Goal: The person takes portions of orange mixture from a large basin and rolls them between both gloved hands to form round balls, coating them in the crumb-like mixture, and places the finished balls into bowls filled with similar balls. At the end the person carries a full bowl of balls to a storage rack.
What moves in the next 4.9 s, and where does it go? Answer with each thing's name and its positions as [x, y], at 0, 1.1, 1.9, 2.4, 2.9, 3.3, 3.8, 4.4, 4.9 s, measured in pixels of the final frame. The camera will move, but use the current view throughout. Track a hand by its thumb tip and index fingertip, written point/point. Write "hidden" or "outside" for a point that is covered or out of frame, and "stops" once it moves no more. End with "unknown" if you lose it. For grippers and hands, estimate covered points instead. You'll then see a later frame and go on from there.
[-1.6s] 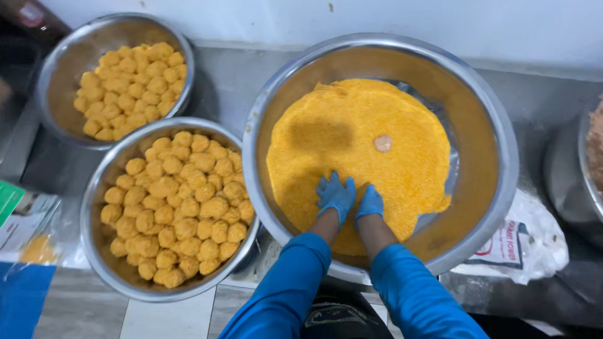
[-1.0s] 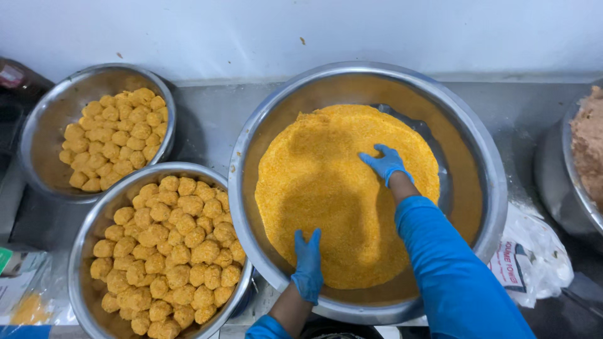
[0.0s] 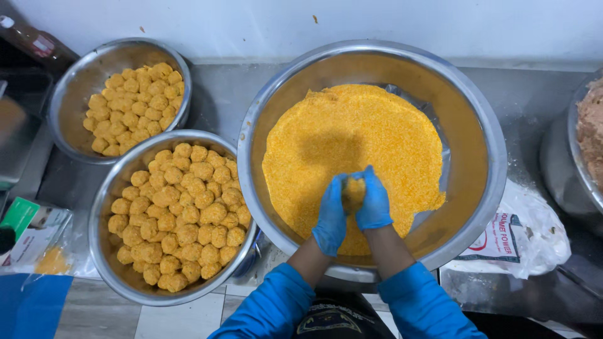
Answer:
crumb-coated meat ball: [353, 191] [320, 202] [324, 194] [341, 194] [343, 198] [339, 199] [342, 203] [337, 208] [332, 212]
left hand: [335, 180]/[347, 177] [305, 183]/[319, 184] [301, 177]/[334, 176] [327, 177]/[342, 172] [322, 178]/[340, 178] [318, 177]/[340, 179] [317, 183]/[338, 187] [323, 189]/[330, 179] [317, 186]/[333, 189]
right hand: [371, 170]/[355, 174] [354, 174]/[344, 180] [317, 193]/[317, 183] [368, 180]/[350, 175] [363, 179]/[342, 177] [363, 183]/[344, 180] [366, 182]/[347, 180] [352, 183]/[332, 189] [347, 192]/[334, 193]

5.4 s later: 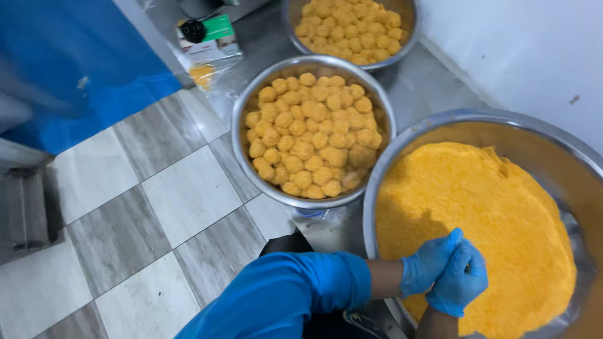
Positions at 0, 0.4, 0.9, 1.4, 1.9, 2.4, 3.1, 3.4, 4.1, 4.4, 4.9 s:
crumb-coated meat ball: [460, 263] [468, 265] [351, 209] hidden hidden hidden hidden hidden hidden hidden hidden
crumb-coated meat ball: hidden hidden hidden hidden [446, 272] [446, 272] [446, 272] [440, 267] [428, 257] [422, 252] [425, 244]
left hand: [463, 235]/[468, 244] [466, 239]/[469, 253] [352, 194]/[361, 196] [306, 144]/[328, 150] [405, 242]/[413, 236] [398, 255]/[397, 247] [447, 256]/[450, 249] [430, 248]/[428, 233] [429, 234]/[428, 248] [430, 238]/[439, 252] [439, 227]/[446, 250]
right hand: [471, 253]/[456, 254] [470, 253]/[467, 246] [443, 270]/[440, 260] [424, 259]/[423, 250] [404, 268]/[413, 267] [395, 263]/[400, 266] [456, 280]/[448, 271] [436, 268]/[423, 262] [428, 241]/[446, 247] [449, 254]/[452, 251] [457, 262]/[450, 250]

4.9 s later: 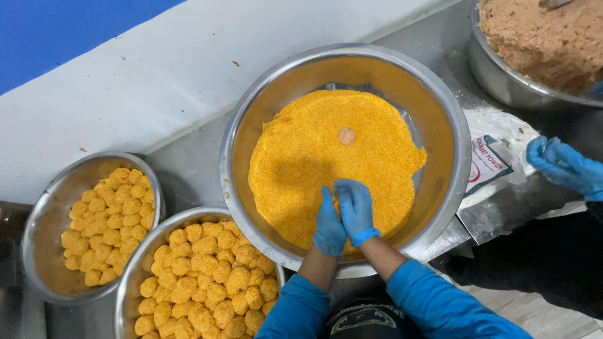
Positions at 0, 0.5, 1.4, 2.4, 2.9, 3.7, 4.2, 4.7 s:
crumb-coated meat ball: [336, 204] [332, 205] [325, 205] [352, 197] [352, 194] [335, 206] [343, 203] [342, 203]
left hand: [322, 189]/[343, 188] [322, 189]/[341, 186] [308, 193]/[323, 192] [325, 186]/[336, 179] [322, 189]/[334, 178] [313, 190]/[328, 187] [305, 194]/[325, 180] [324, 184]/[340, 184]
right hand: [352, 187]/[342, 187] [338, 190]/[334, 189] [351, 181]/[352, 185] [354, 178]/[343, 185] [355, 175]/[347, 187] [341, 188]/[353, 175] [348, 175]/[341, 184] [348, 179]/[340, 181]

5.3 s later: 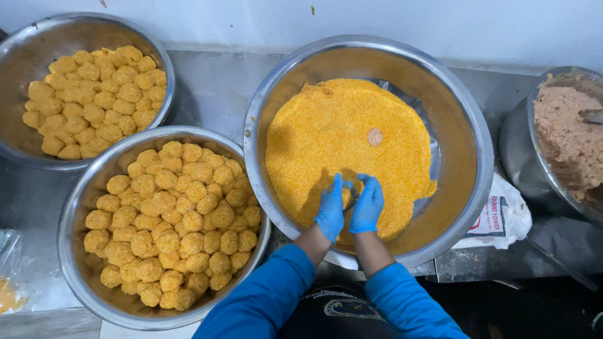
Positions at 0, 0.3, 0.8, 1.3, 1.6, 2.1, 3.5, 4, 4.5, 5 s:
crumb-coated meat ball: [346, 197] [353, 195] [354, 200] [356, 190] [367, 183] [358, 187] hidden hidden hidden hidden
left hand: [337, 176]/[350, 184] [338, 177]/[351, 173] [340, 177]/[355, 179] [343, 166]/[354, 175] [367, 174]/[362, 164] [348, 171]/[358, 163] [306, 180]/[321, 175] [357, 172]/[337, 166] [328, 186]/[317, 171] [323, 185]/[318, 177]
right hand: [375, 179]/[362, 177] [370, 179]/[353, 180] [371, 187]/[348, 186] [383, 174]/[366, 172] [377, 157]/[361, 155] [357, 174]/[347, 166] [368, 184]/[369, 181] [364, 174]/[349, 168] [384, 144]/[393, 134] [360, 155]/[363, 135]

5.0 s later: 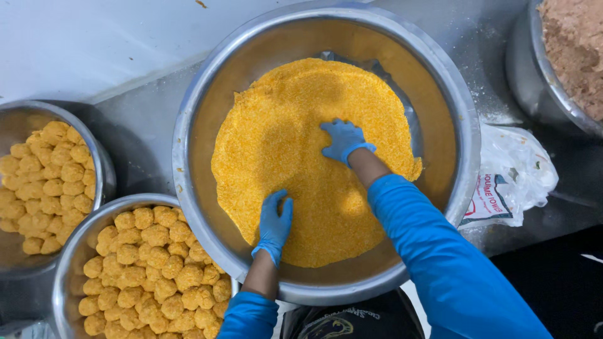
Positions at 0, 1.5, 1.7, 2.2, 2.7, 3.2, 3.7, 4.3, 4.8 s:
pink meat mixture ball: hidden [314, 205] [313, 207] [292, 209] [293, 216] [269, 227] [289, 225] [299, 222] [298, 220]
small crumb-covered meat piece: hidden [332, 199] [334, 202] [326, 216] [337, 215] [346, 214] stops
left hand: [290, 202]/[283, 193] [301, 208]/[304, 191] [306, 208]/[304, 190] [295, 210]/[284, 196] [270, 217]/[291, 205] [250, 215]/[266, 207] [277, 226]/[281, 206] [271, 220]/[289, 207] [267, 222]/[284, 206]
right hand: [323, 152]/[321, 125] [323, 211]/[320, 187] [327, 214]/[322, 189] [317, 217]/[313, 201] [323, 211]/[319, 200] [297, 233]/[302, 208] [303, 206]/[293, 207] [316, 202]/[292, 208] [314, 203]/[295, 209]

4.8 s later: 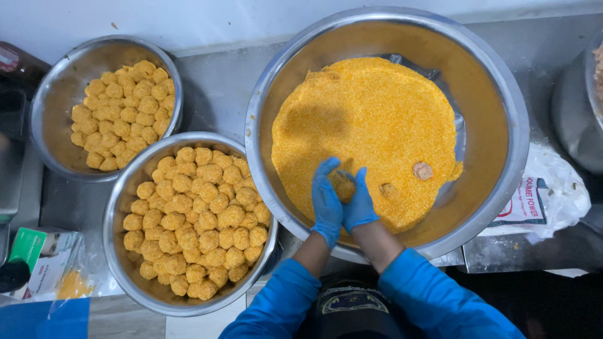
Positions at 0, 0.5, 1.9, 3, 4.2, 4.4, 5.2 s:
pink meat mixture ball: [343, 186] [338, 190] [341, 189] [324, 184] [350, 190] hidden hidden
left hand: [322, 175]/[336, 168] [318, 176]/[330, 167] [324, 177]/[327, 168] [310, 175]/[323, 160] [327, 175]/[345, 171] [329, 171]/[346, 165] [322, 185]/[328, 172]
right hand: [362, 173]/[343, 175] [347, 170]/[332, 175] [357, 167]/[336, 171] [338, 180]/[330, 168] [374, 169]/[347, 174] [348, 173]/[343, 177] [369, 162]/[344, 168]

